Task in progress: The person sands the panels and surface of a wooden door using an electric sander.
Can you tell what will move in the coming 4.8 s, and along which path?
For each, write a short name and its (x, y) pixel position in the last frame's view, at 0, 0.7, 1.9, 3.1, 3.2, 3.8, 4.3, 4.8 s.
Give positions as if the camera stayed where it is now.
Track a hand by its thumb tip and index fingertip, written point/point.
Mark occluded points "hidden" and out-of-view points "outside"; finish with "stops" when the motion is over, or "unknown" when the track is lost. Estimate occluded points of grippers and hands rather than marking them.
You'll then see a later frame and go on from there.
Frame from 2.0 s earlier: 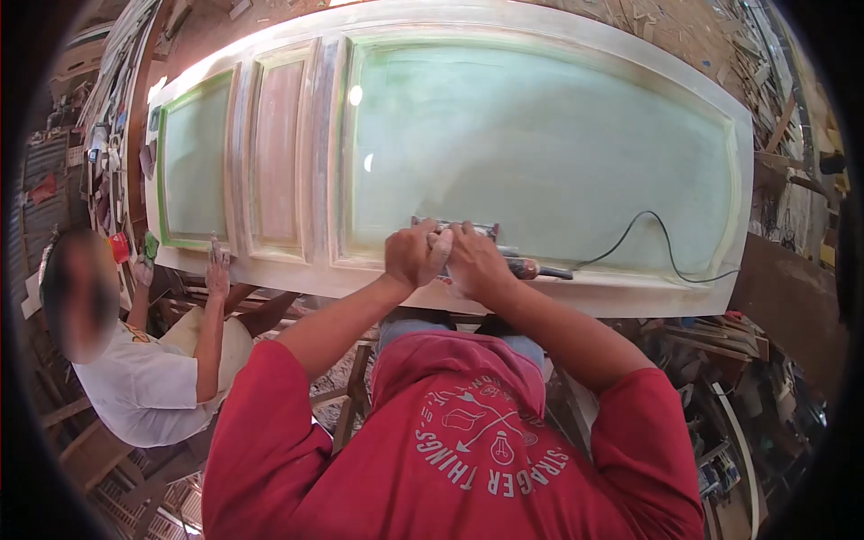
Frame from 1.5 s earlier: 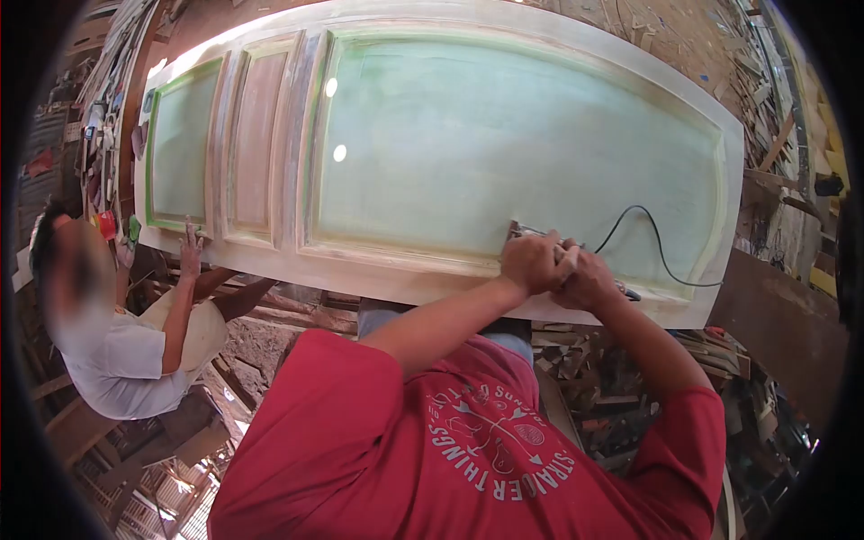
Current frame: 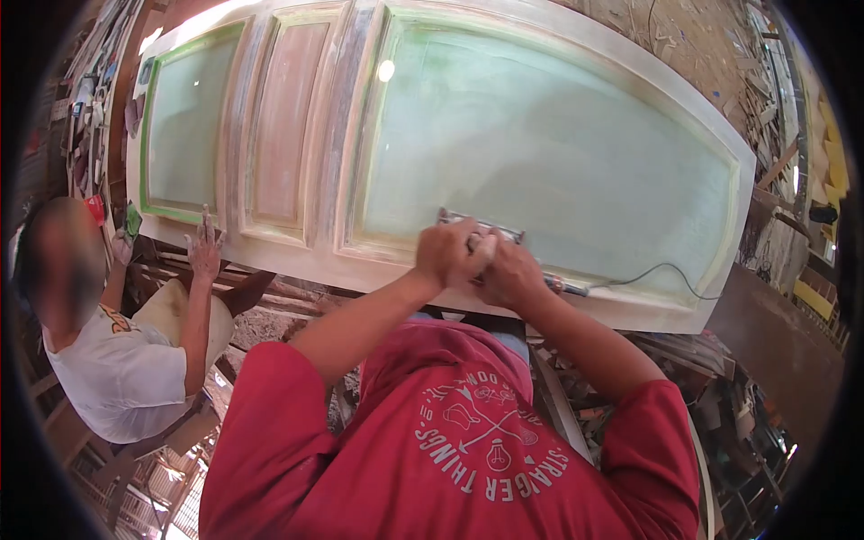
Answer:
corded electric sander: (491, 248) (442, 233) (523, 250) (505, 232) (527, 238) (537, 239) (417, 222) (507, 226)
left hand: (491, 238)/(476, 238) (436, 225)/(424, 226) (534, 246)/(515, 244) (511, 223)/(492, 219) (541, 230)/(520, 225) (551, 231)/(529, 226) (395, 200)/(383, 199) (517, 215)/(495, 211)
right hand: (479, 278)/(473, 244) (430, 267)/(424, 235) (514, 284)/(511, 251) (484, 259)/(491, 225) (510, 264)/(519, 233) (520, 266)/(528, 234) (394, 245)/(393, 209) (489, 254)/(498, 218)

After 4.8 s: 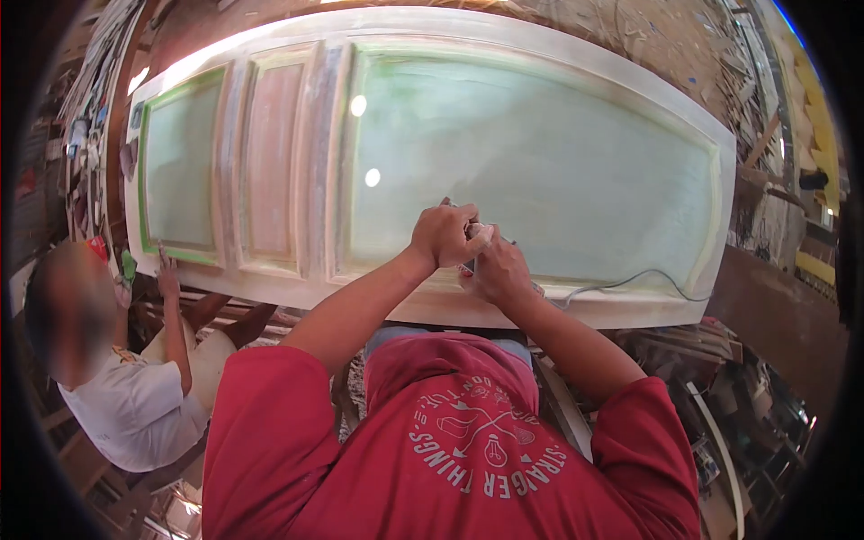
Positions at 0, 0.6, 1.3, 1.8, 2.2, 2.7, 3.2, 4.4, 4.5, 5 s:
corded electric sander: (481, 242) (560, 251) (408, 249) (516, 257) (577, 262) (474, 252) (418, 251) (514, 258) (489, 251) (438, 246)
left hand: (487, 230)/(468, 229) (585, 246)/(566, 238) (392, 231)/(381, 230) (529, 247)/(510, 243) (607, 260)/(586, 256) (469, 232)/(455, 235) (387, 233)/(377, 237) (513, 243)/(497, 240) (482, 237)/(465, 236) (414, 221)/(401, 223)
right hand: (467, 270)/(472, 235) (552, 275)/(560, 248) (386, 270)/(387, 244) (504, 282)/(509, 253) (575, 292)/(580, 263) (466, 271)/(466, 248) (388, 260)/(390, 251) (495, 280)/(501, 254) (465, 272)/(469, 250) (399, 251)/(404, 237)

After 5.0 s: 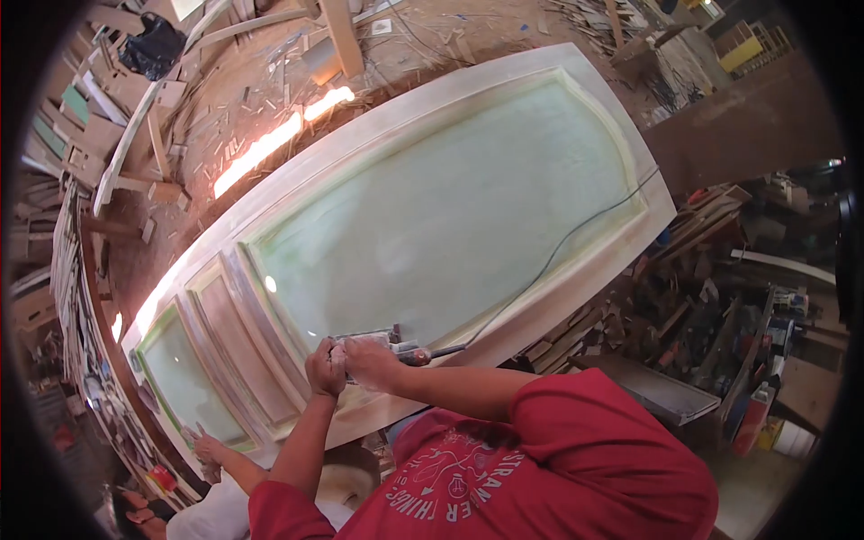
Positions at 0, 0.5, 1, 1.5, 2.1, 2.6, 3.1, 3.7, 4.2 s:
corded electric sander: (375, 350) (512, 277) (598, 207) (562, 236) (424, 333) (376, 358) (480, 267) (593, 175) (570, 203)
left hand: (340, 346)/(337, 351) (500, 256)/(484, 258) (608, 183)/(590, 185) (560, 204)/(539, 210) (401, 318)/(388, 328) (349, 351)/(340, 354) (465, 241)/(450, 244) (601, 146)/(586, 152) (568, 163)/(550, 173)
right hand: (354, 370)/(352, 358) (485, 297)/(491, 274) (594, 216)/(595, 202) (547, 247)/(550, 229) (412, 354)/(403, 334) (354, 372)/(353, 365) (458, 281)/(459, 260) (589, 181)/(595, 165) (568, 207)/(572, 183)

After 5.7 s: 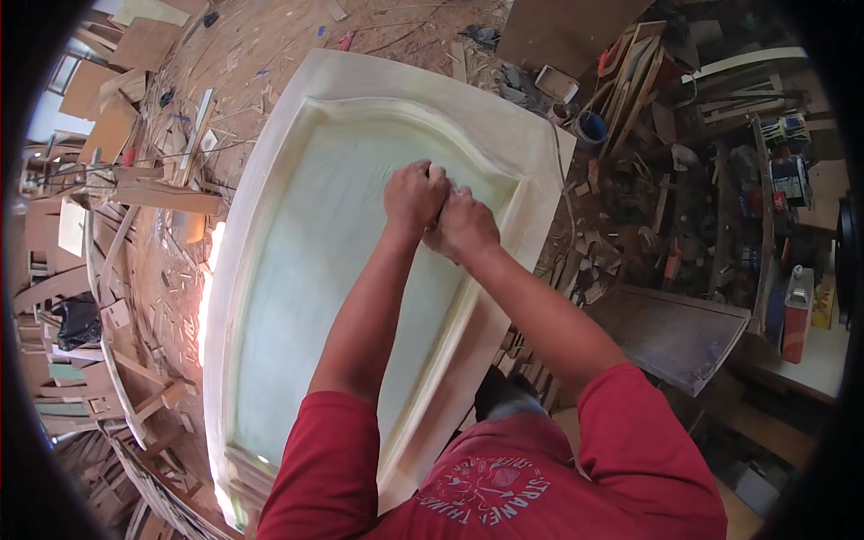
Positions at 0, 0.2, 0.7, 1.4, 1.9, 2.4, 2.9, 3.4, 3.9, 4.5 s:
corded electric sander: (445, 212) (448, 177) (376, 156) (378, 336) (358, 445) (376, 415) (442, 268) (467, 214) (410, 360) (362, 465)
left hand: (435, 167)/(431, 177) (437, 136)/(432, 143) (353, 115)/(351, 122) (343, 305)/(352, 310) (316, 447)/(326, 443) (339, 413)/(347, 411) (410, 225)/(411, 241) (436, 164)/(431, 179) (367, 344)/(378, 350) (326, 483)/(336, 476)
right hand: (431, 226)/(449, 191) (432, 184)/(452, 158) (362, 161)/(378, 133) (373, 355)/(370, 314) (352, 462)/(337, 438) (364, 433)/(357, 414) (428, 280)/(423, 240) (451, 226)/(448, 191) (408, 380)/(394, 359) (349, 491)/(344, 484)

